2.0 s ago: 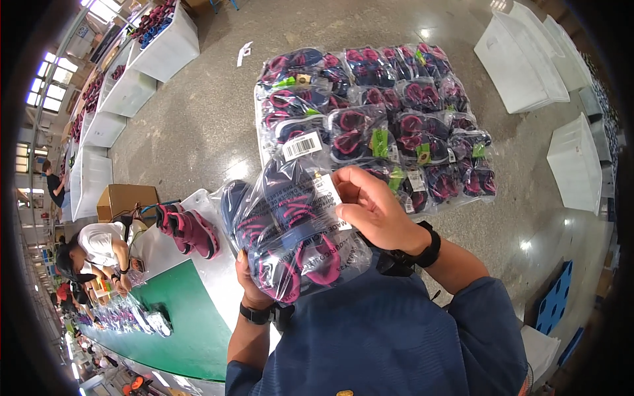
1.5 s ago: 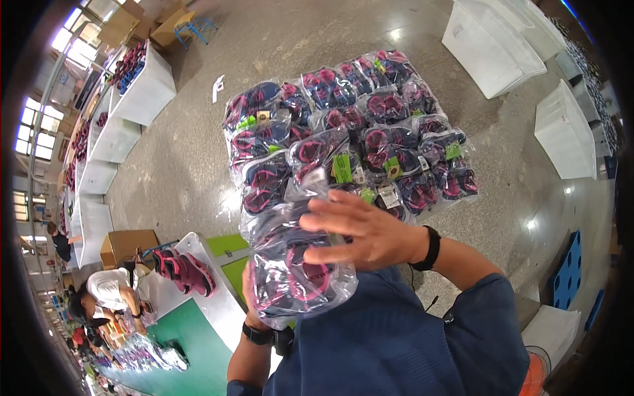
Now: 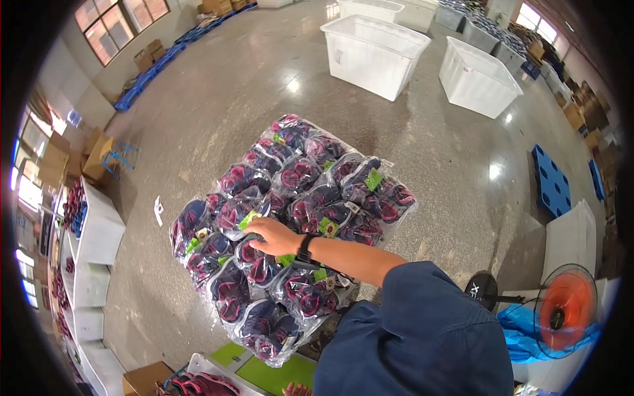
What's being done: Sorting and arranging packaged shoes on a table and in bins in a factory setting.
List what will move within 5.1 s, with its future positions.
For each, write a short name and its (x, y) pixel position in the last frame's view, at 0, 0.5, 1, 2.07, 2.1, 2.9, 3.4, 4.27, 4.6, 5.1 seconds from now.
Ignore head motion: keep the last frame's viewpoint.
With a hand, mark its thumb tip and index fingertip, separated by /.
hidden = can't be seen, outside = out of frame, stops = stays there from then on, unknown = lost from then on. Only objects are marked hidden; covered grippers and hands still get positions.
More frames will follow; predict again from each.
bagged pair of navy and pink shoes: outside outside outside outside outside outside outside (187, 224) (217, 200) (217, 199)
left hand: (279, 388)/(290, 380) (287, 385)/(285, 379) outside outside outside outside outside (259, 388)/(268, 371) outside/(295, 390) (299, 378)/(304, 371)
right hand: (252, 244)/(246, 232) (326, 277)/(322, 269) (299, 357)/(288, 352) outside outside outside outside (207, 213)/(179, 197) (227, 210)/(216, 199) (319, 226)/(311, 221)

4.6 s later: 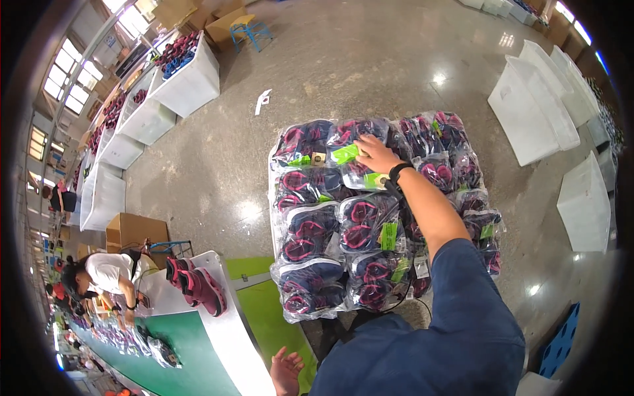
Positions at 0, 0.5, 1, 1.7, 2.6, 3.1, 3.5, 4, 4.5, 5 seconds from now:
left hand: (270, 357)/(282, 347) (295, 340)/(302, 336) (388, 348)/(385, 338) (496, 296)/(489, 291) (571, 276)/(566, 274) (559, 264)/(555, 262) (578, 255)/(574, 256) (595, 241)/(593, 243) (596, 236)/(594, 238) (591, 230)/(589, 233)
right hand: (358, 158)/(355, 140) (440, 241)/(435, 231) (471, 350)/(466, 350) (524, 337)/(523, 333) (518, 355)/(516, 357) (565, 333)/(562, 334) (574, 315)/(571, 316) (584, 293)/(583, 296) (597, 250)/(595, 253) (598, 238)/(596, 244)

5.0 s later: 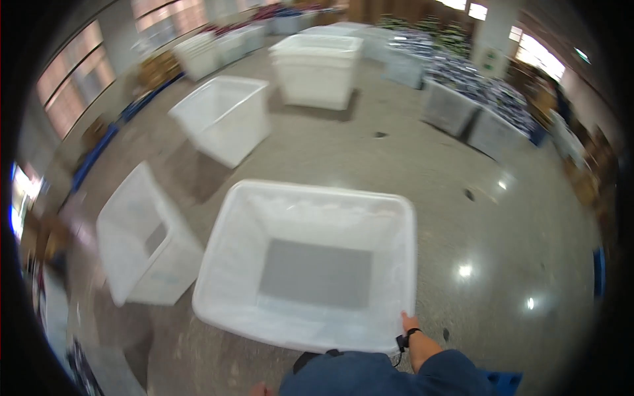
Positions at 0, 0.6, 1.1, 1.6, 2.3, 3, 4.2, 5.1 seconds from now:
large empty white plastic bin: (309, 265) (260, 218) (233, 194) (227, 205) (208, 192) (192, 193) stops
left hand: (265, 377)/(267, 382) (249, 390)/(252, 391) (228, 346)/(230, 348) (290, 394)/outside (330, 391)/(335, 391) outside unknown
right hand: (402, 313)/(410, 318) (330, 238)/(337, 245) (278, 217)/(284, 227) (271, 243)/(276, 257) (235, 237)/(234, 248) (211, 325)/(215, 323) outside unknown

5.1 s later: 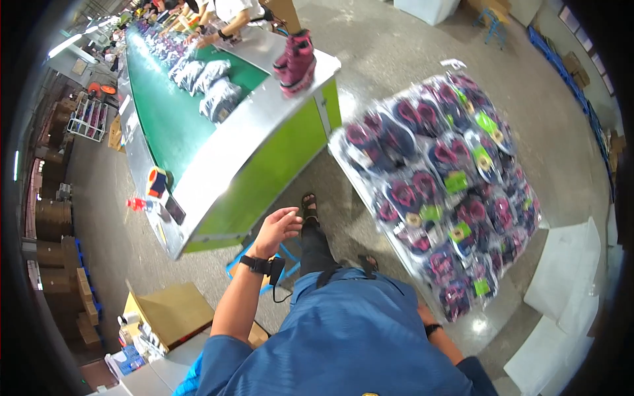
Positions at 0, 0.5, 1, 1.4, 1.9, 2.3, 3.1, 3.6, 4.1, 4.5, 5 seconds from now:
bagged pair of navy and pink shoes: (221, 100) (226, 99) (231, 110) (242, 110) (291, 101) (458, 165) (551, 239) (525, 210) (485, 204) (486, 196) (532, 202)
left hand: (290, 213)/(296, 210) (222, 103)/(218, 102) (225, 117)/(222, 120) (237, 127)/(232, 117) (286, 154)/(294, 144) (373, 199)/(382, 184) (346, 208)/(348, 196) (460, 179)/(453, 194) (437, 151)/(451, 170) (424, 145)/(440, 170) (372, 160)/(380, 179)
right hand: (409, 305)/(404, 305) (375, 274)/(376, 276) (367, 252)/(370, 254) (336, 158)/(344, 151) (295, 125)/(312, 75) (441, 207)/(467, 188) (554, 241)/(560, 237) (474, 221)/(481, 205) (470, 225)/(460, 209) (475, 217)/(459, 211) (543, 222)/(539, 218)

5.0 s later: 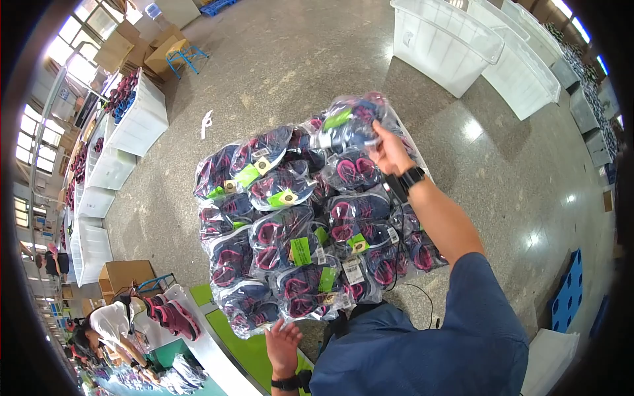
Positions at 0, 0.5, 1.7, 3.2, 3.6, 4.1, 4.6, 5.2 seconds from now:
bagged pair of navy and pink shoes: (349, 126) (360, 117) hidden hidden (359, 105) stops
bagged pair of navy and pink shoes: (178, 374) (178, 374) (178, 374) (229, 387) (196, 368) (295, 334) (374, 157) (372, 158)
left hand: (263, 330)/(282, 320) (267, 365)/(279, 360) (192, 374)/(189, 375) (232, 392)/(226, 384) (208, 373)/(207, 361) (280, 375)/(285, 347) (284, 365)/(275, 353) (279, 372)/(273, 363)
right hand: (375, 122)/(369, 128) (361, 137)/(359, 142) (349, 333)/(354, 335) (261, 361)/(259, 353) (217, 391)/(200, 370) (337, 335)/(314, 315) (408, 175)/(390, 157) (397, 181)/(385, 159)

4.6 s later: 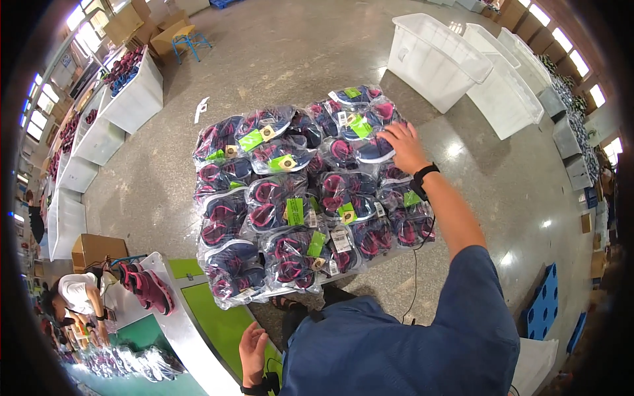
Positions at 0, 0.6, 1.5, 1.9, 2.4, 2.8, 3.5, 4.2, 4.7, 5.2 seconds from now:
bagged pair of navy and pink shoes: (158, 361) (158, 361) (158, 361) (158, 361) (184, 350) (181, 352) (169, 347) (383, 238) (392, 190) (392, 190)
left hand: (266, 336)/(256, 323) (258, 347)/(251, 338) (255, 358)/(250, 352) (205, 353)/(199, 352) (183, 357)/(180, 357) (187, 362)/(174, 360) (186, 349)/(161, 343) (270, 319)/(251, 302) (260, 337)/(252, 325) (250, 353)/(243, 343)
right hand: (397, 154)/(383, 135) (385, 163)/(376, 142) (382, 168)/(386, 151) (430, 236)/(437, 231) (316, 328)/(318, 320) (261, 326)/(259, 316) (177, 370)/(159, 344) (407, 252)/(389, 232) (406, 211)/(405, 203) (388, 254)/(389, 253)

